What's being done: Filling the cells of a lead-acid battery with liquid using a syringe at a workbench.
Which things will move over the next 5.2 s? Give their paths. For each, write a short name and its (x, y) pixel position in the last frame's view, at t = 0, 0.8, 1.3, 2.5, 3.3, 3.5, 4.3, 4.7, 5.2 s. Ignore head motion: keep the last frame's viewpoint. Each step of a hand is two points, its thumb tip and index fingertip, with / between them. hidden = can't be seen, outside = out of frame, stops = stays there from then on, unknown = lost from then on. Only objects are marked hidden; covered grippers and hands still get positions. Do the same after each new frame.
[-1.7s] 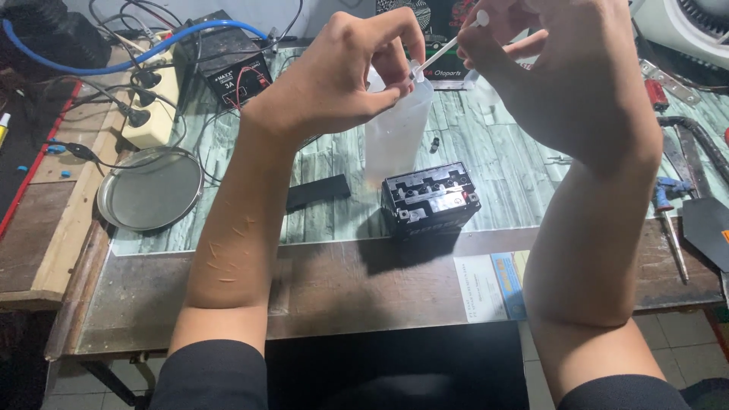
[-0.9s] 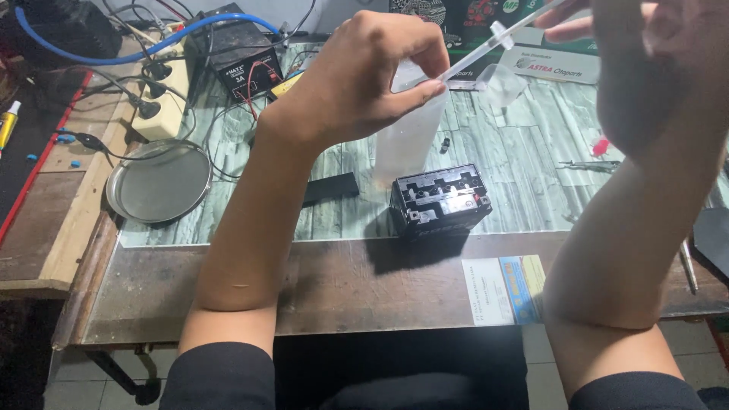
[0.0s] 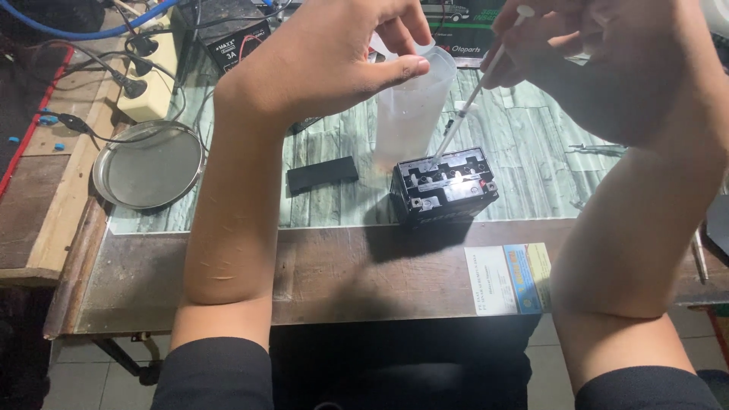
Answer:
thin clear syringe with white plunger: (465, 110) (461, 111) (463, 112) (449, 137) (454, 124) (454, 124) hidden hidden (447, 39)
left hand: (426, 67)/(420, 49) outside/(539, 64) (510, 36)/(515, 67) (478, 91)/(474, 51) (467, 116)/(463, 118) (473, 111)/(473, 109) (499, 26)/(466, 21) (436, 45)/(432, 54) (441, 64)/(436, 69)
right hand: (513, 22)/(503, 34) (492, 53)/(529, 69) (477, 67)/(535, 78) (460, 127)/(502, 97) (478, 97)/(496, 92) (484, 75)/(496, 81) outside/(489, 6) (438, 34)/outside outside

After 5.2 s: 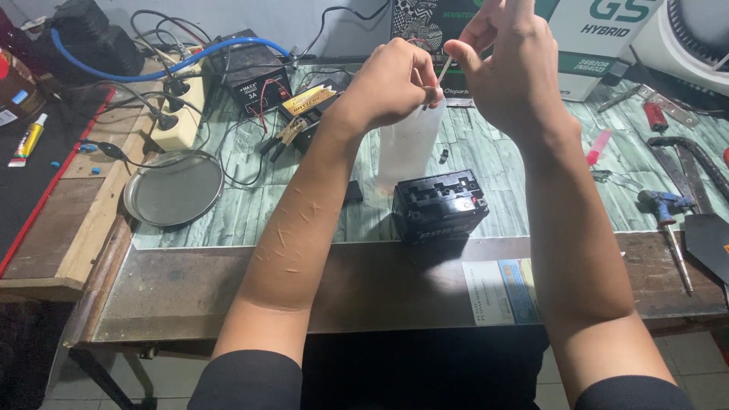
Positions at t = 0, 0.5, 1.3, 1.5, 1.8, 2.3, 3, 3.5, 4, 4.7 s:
thin clear syringe with white plunger: (441, 77) (443, 70) (551, 45) (513, 147) (678, 116) (631, 117) (586, 136) (593, 139) (586, 143) (569, 144)
left hand: (437, 97)/(432, 101) (446, 89)/(436, 88) (383, 8)/(361, 36) (375, 16)/(355, 43) (367, 24)/(350, 41) (386, 74)/(374, 70) stops
right hand: (442, 42)/(486, 19) (443, 32)/(482, 18) outside (659, 28)/(581, 92) outside/(642, 153) (707, 110)/(615, 156) (671, 119)/(591, 133) (684, 122)/(595, 125) (680, 124)/(586, 134) (639, 123)/(572, 128)

